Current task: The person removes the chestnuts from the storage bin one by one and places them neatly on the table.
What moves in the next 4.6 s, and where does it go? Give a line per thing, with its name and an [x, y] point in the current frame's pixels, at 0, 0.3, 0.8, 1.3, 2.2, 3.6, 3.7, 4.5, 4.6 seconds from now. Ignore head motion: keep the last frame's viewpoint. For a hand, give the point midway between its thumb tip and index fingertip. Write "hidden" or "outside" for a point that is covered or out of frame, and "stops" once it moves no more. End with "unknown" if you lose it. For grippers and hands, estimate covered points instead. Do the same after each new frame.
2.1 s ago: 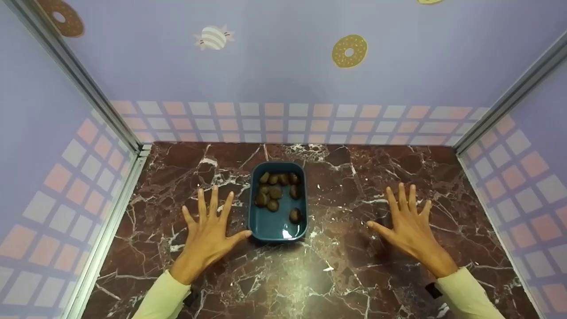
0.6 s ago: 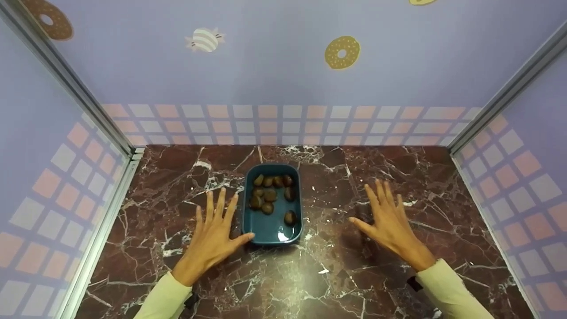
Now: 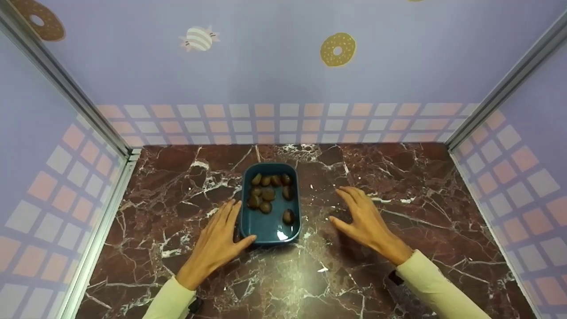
brown chestnut: [288, 216] [288, 216] [288, 216] [288, 216] [287, 216] [284, 205] [284, 205] [277, 202] [277, 202]
right hand: [329, 200] [317, 205] [300, 207] [285, 210] [283, 213] [298, 201] [298, 202] [273, 200] [273, 199]

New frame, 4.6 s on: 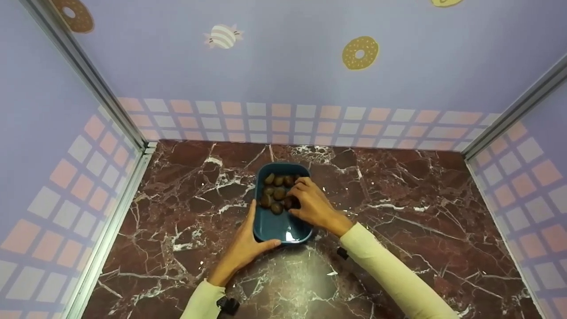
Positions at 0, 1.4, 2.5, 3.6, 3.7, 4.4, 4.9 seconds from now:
brown chestnut: [290, 203] [325, 195] [345, 208] stops
right hand: [285, 200] [323, 193] [344, 206] [332, 187] [329, 185] [301, 185] [285, 187]

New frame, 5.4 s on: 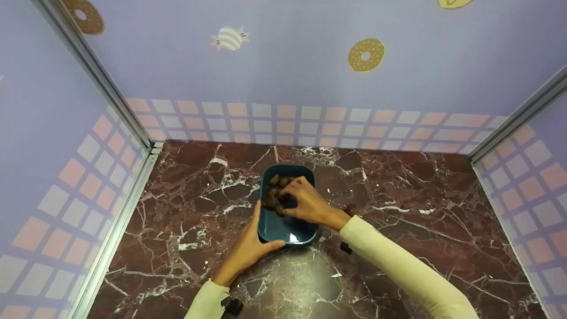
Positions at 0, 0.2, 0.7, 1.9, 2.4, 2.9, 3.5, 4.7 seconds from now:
brown chestnut: [280, 210] [280, 210] [280, 209] [302, 196] [320, 195] [341, 198] [357, 206] [365, 211]
right hand: [279, 199] [277, 203] [276, 207] [299, 194] [318, 194] [338, 196] [355, 203] [363, 207]

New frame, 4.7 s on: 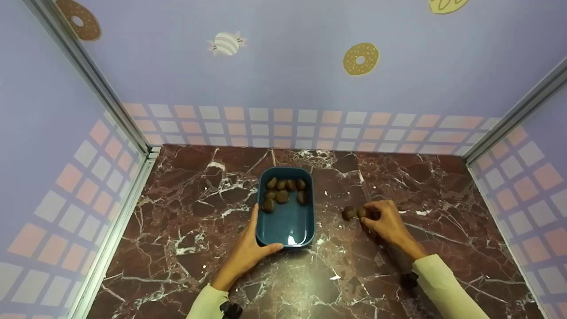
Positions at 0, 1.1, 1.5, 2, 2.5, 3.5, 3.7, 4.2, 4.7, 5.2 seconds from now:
brown chestnut: [268, 206] [268, 206] [268, 206] [268, 206] [268, 206] [268, 206] [268, 206] [268, 209] [268, 209] [281, 205]
right hand: [360, 209] [344, 196] [327, 195] [313, 195] [296, 193] [268, 200] [267, 202] [264, 206] [264, 207] [278, 203]

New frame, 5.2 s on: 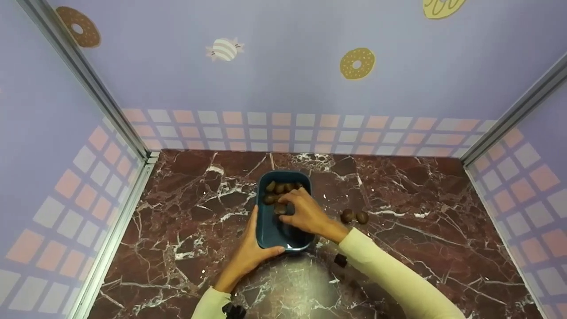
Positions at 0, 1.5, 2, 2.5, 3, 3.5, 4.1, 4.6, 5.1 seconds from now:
brown chestnut: [280, 209] [338, 202] [353, 203] [365, 208] [373, 212] [378, 215] stops
right hand: [276, 207] [336, 199] [350, 201] [362, 204] [371, 208] [375, 212] [377, 206] [363, 194] [333, 191]

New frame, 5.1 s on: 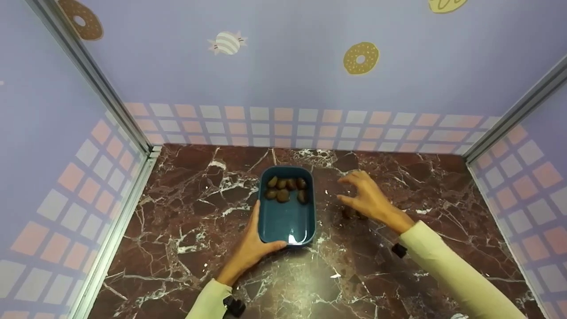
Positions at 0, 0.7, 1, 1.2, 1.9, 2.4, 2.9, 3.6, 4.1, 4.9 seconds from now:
brown chestnut: [303, 196] [303, 196] [303, 196] [303, 196] [301, 198] [300, 201] [298, 204] [314, 205] [332, 203] [357, 208]
right hand: [335, 186] [307, 189] [297, 191] [294, 192] [296, 195] [299, 200] [295, 201] [309, 202] [328, 201] [353, 206]

